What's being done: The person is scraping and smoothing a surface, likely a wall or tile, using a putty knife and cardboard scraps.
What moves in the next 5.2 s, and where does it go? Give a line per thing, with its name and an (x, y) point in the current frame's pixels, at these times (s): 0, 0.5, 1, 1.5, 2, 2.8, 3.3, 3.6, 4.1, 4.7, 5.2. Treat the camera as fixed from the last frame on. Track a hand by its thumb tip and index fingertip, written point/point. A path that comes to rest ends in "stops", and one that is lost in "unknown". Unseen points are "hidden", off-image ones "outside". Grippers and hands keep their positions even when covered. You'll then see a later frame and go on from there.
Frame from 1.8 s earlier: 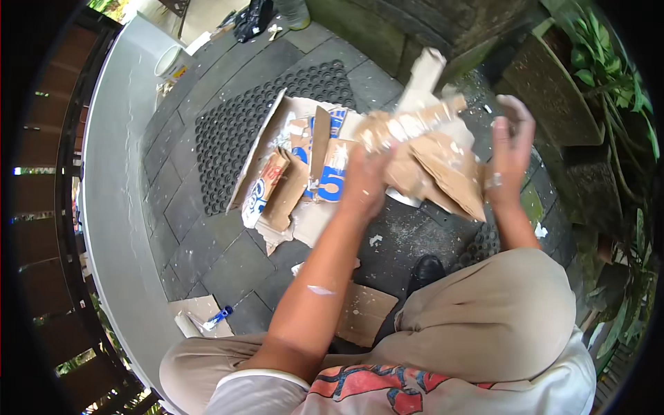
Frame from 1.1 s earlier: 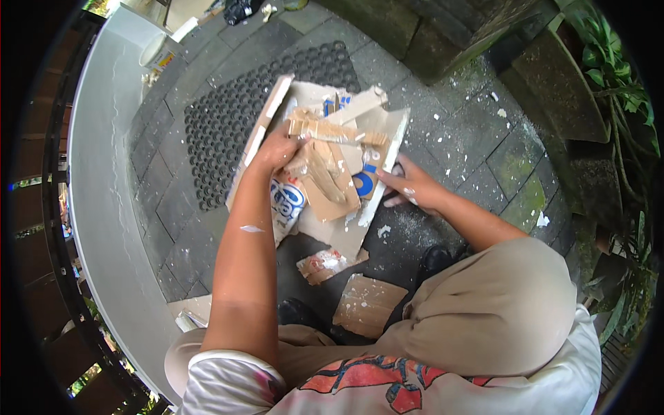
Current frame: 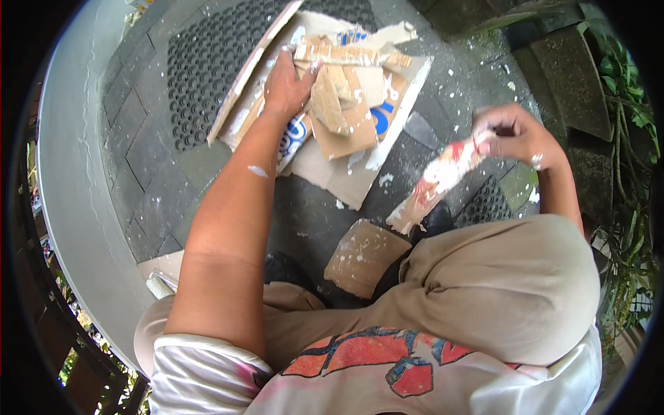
bunch of torn cardboard scraps: (344, 91) (342, 58) (316, 80) (336, 97) (345, 101) (331, 90) (323, 59) (318, 76) stops
large folded cardboard sheet with blue print: (327, 114) (327, 107) (324, 105) (332, 112) (339, 114) (330, 114) (325, 99) (330, 88) (324, 92) stops
cardboard strip with red print and white paint: (440, 179) (336, 109) (317, 99) hidden hidden hidden hidden hidden hidden hidden hidden
left hand: (321, 65)/(294, 53) (316, 69)/(288, 59) (290, 83)/(267, 84) (329, 103)/(294, 86) (340, 104)/(305, 83) (320, 95)/(287, 77) (313, 58)/(297, 41) (265, 7)/outside (75, 221)/(74, 213) (133, 36)/(131, 37) (152, 34)/(152, 24)
right hand: (479, 150)/(472, 147) (332, 127)/(326, 74) (312, 133)/(302, 85) outside outside (436, 33)/(427, 19) (538, 191)/(523, 193) (419, 228)/(439, 234) unknown

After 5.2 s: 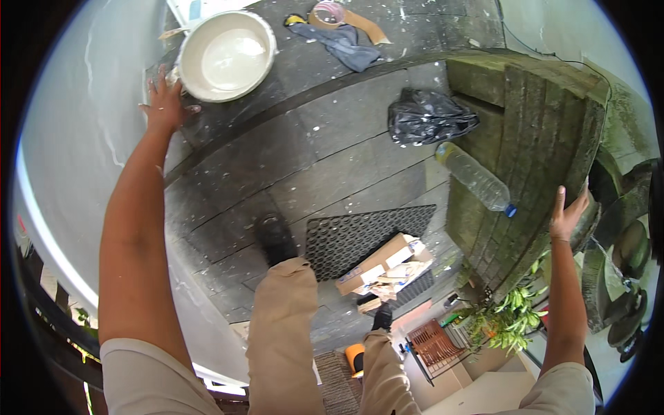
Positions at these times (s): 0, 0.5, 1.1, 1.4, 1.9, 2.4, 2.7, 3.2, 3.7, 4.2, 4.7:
paint-spattered square cardboard piece: (369, 305) (369, 305) (369, 305) (369, 305) (369, 305) (361, 304) (357, 304) (349, 303) (376, 302) (403, 271) (394, 279)
large folded cardboard sheet with blue print: (387, 269) (387, 269) (387, 269) (387, 269) (387, 269) (409, 278) (428, 292) (428, 292) (428, 292) (397, 269) (377, 258)
large crumpled wad of masking tape: hidden hidden (241, 218) (335, 275) (414, 278) (393, 236) (403, 231) (412, 224) (407, 220) (400, 242) (393, 264)
small crumpled ball of masking tape: hidden hidden (262, 249) (367, 313) hidden hidden hidden (456, 254) (456, 254) (456, 254) (427, 207)
left hand: (193, 110)/(184, 77) (192, 101)/(173, 92) (245, 237)/(221, 221) (316, 294)/(307, 279) (403, 287)/(403, 272) (386, 251)/(385, 226) (392, 240)/(396, 218) (379, 258)/(381, 247) (392, 226)/(410, 202) (378, 248)/(383, 224) (403, 175)/(411, 157)
right hand: (562, 187)/(585, 180) (559, 192)/(585, 183) (559, 184)/(590, 180) (570, 177)/(594, 176) (414, 290)/(412, 287) (384, 287)/(386, 283) (390, 283)/(396, 282) (350, 288)/(355, 290) (379, 303)/(381, 300) (389, 292)/(395, 282) (404, 288)/(403, 283)

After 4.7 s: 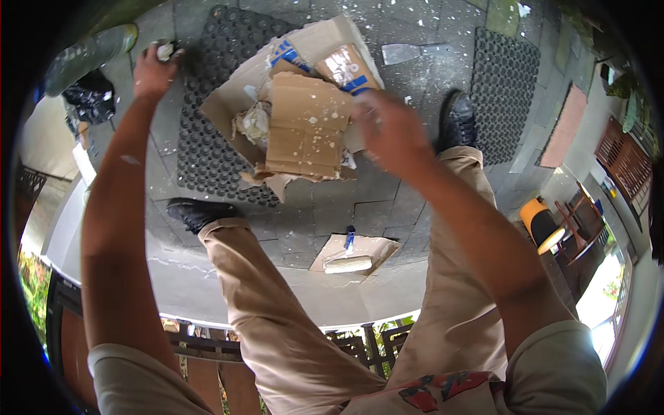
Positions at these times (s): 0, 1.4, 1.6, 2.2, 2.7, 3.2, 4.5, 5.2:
paint-spattered square cardboard piece: (307, 124) (307, 124) (307, 124) (307, 124) (307, 124) (307, 124) (311, 134) (324, 185)
metal putty knife with dark handle: (415, 52) (415, 52) (415, 52) (418, 53) (445, 30) (544, 33) (488, 23) (491, 33)
small crumpled ball of masking tape: (165, 51) hidden (258, 51) (258, 51) (188, 59) (199, 77) hidden hidden
large triangular white paint flake: (524, 9) (524, 9) (524, 9) (524, 9) (524, 9) (524, 9) (464, 16) (468, 28)
left hand: (172, 52)/(154, 43) (310, 190)/(281, 195) (349, 261)/(331, 263) (307, 176)/(297, 186) (224, 29)/(202, 29) (200, 75)/(176, 75) (301, 166)/(289, 173) (282, 229)/(278, 217)
right hand: (352, 120)/(355, 109) (563, 166)/(562, 167) (553, 172)/(553, 175) (431, 55)/(426, 41) (478, 36)/(470, 19) (550, 46)/(552, 36) (490, 21)/(483, 8) (493, 30)/(486, 17)

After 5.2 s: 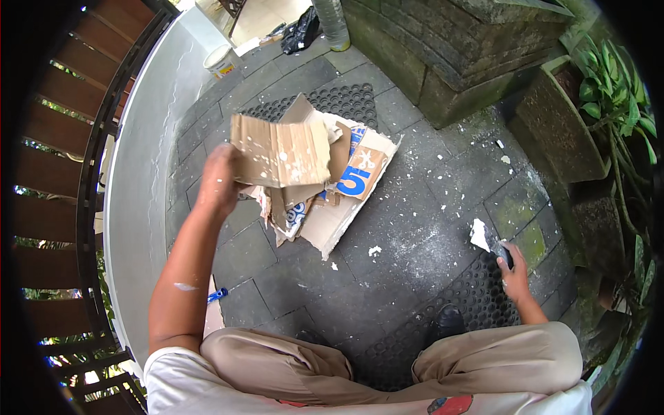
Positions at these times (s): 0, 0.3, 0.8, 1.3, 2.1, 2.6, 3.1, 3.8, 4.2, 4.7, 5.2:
paint-spattered square cardboard piece: (281, 151) (376, 136) (444, 224) (430, 225) (434, 213) (426, 215) (425, 215) (430, 215) (440, 212) (447, 219) (426, 214)
metal putty knife with dark handle: (495, 246) (520, 222) (479, 239) (503, 199) (488, 199) (532, 170) (503, 191) (524, 179) (527, 203) (496, 219) (494, 221)
large triangular white paint flake: (478, 234) (505, 203) (475, 218) (465, 215) (467, 206) (464, 203) (463, 200) (467, 198) (477, 200) (481, 207) (462, 198)
small white paint flake: hidden hidden (479, 197) (479, 197) (458, 202) (434, 223) (433, 222) (439, 221) (447, 219) (456, 225) (440, 221)
small white paint flake: (499, 143) (499, 143) (499, 143) (499, 143) (499, 143) (499, 143) (499, 143) (499, 143) (499, 143) (481, 172) (461, 201)
left hand: (234, 148)/(241, 150) (310, 125)/(317, 133) (417, 216)/(413, 220) (398, 217)/(394, 220) (407, 202)/(400, 207) (393, 206)/(387, 212) (391, 210)/(387, 215) (397, 213)/(395, 216) (414, 207)/(406, 208) (424, 213)/(413, 216) (398, 203)/(397, 205)
right hand: (500, 259)/(502, 244) (520, 238)/(522, 221) (492, 252)/(488, 235) (511, 213)/(511, 199) (496, 212)/(492, 199) (532, 183)/(535, 175) (503, 198)/(503, 195) (525, 194)/(527, 188) (540, 210)/(536, 198) (503, 222)/(496, 212) (502, 229)/(496, 214)

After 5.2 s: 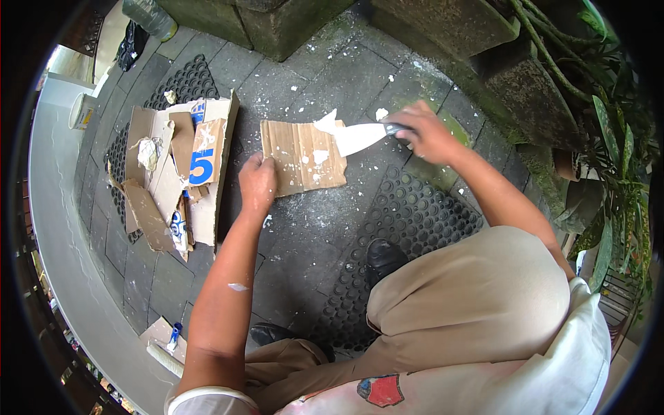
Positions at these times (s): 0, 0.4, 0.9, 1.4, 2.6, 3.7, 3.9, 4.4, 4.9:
paint-spattered square cardboard piece: (303, 156) (321, 154) (325, 150) (305, 150) (308, 158) (310, 157) (318, 153) stops
metal putty knife with dark handle: (373, 133) (425, 100) (396, 106) (406, 103) (418, 108) stops
large triangular white paint flake: (327, 122) (339, 121) (343, 119) (325, 114) (326, 119) (329, 119) (338, 117) (342, 120) (341, 121)
small white paint flake: (343, 123) (335, 154) (339, 150) (323, 146) (326, 153) (328, 153) (336, 151) (340, 154) (339, 156)
yellowish paint flake: (381, 114) (381, 114) (372, 114) (370, 118) (371, 116) (314, 175) (322, 171) stops
left hand: (267, 160)/(270, 161) (292, 161)/(289, 163) (297, 157)/(291, 162) (276, 159)/(274, 159) (282, 172)/(281, 170) (283, 170)/(283, 169) (290, 166)/(289, 163) stops
right hand: (402, 135)/(387, 122) (449, 99)/(438, 88) (415, 103)/(402, 95) (416, 113)/(420, 102) (376, 114)/(371, 107) (421, 140)/(417, 134) (419, 148)/(412, 144) (418, 147)/(415, 142) (416, 147)/(410, 139)

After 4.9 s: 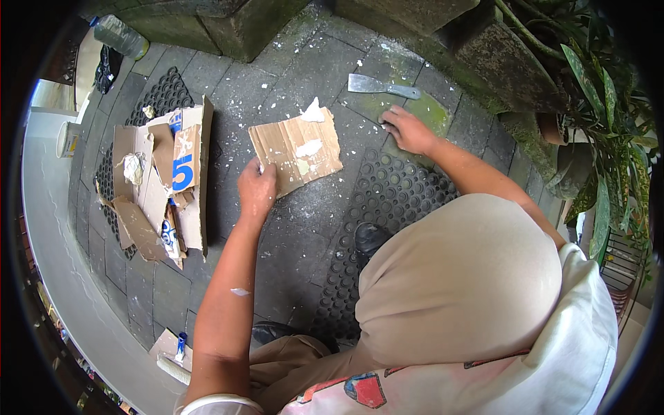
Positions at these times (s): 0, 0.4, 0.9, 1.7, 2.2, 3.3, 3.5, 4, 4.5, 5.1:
metal putty knife with dark handle: (384, 87) (384, 87) (384, 87) (380, 84) (394, 65) (384, 62) (370, 39) (395, 50) (404, 56) (411, 72)
small white paint flake: (303, 150) (301, 156) (308, 159) (303, 154) (309, 149) (312, 155) stops
yellowish paint flake: (303, 166) (300, 170) (306, 175) (304, 170) (312, 166) (314, 171) stops
left hand: (270, 164)/(269, 163) (269, 169)/(267, 167) (276, 172)/(273, 170) (266, 173)/(268, 172) (272, 178)/(273, 173) (273, 184)/(276, 180) stops
right hand: (393, 128)/(385, 121) (397, 134)/(388, 127) (394, 129)/(389, 121) (403, 107)/(404, 92) (389, 90)/(399, 79) (382, 85)/(391, 71) (373, 61)/(378, 53) (400, 65)/(405, 66) (398, 78)/(405, 79) (406, 88)/(412, 91)

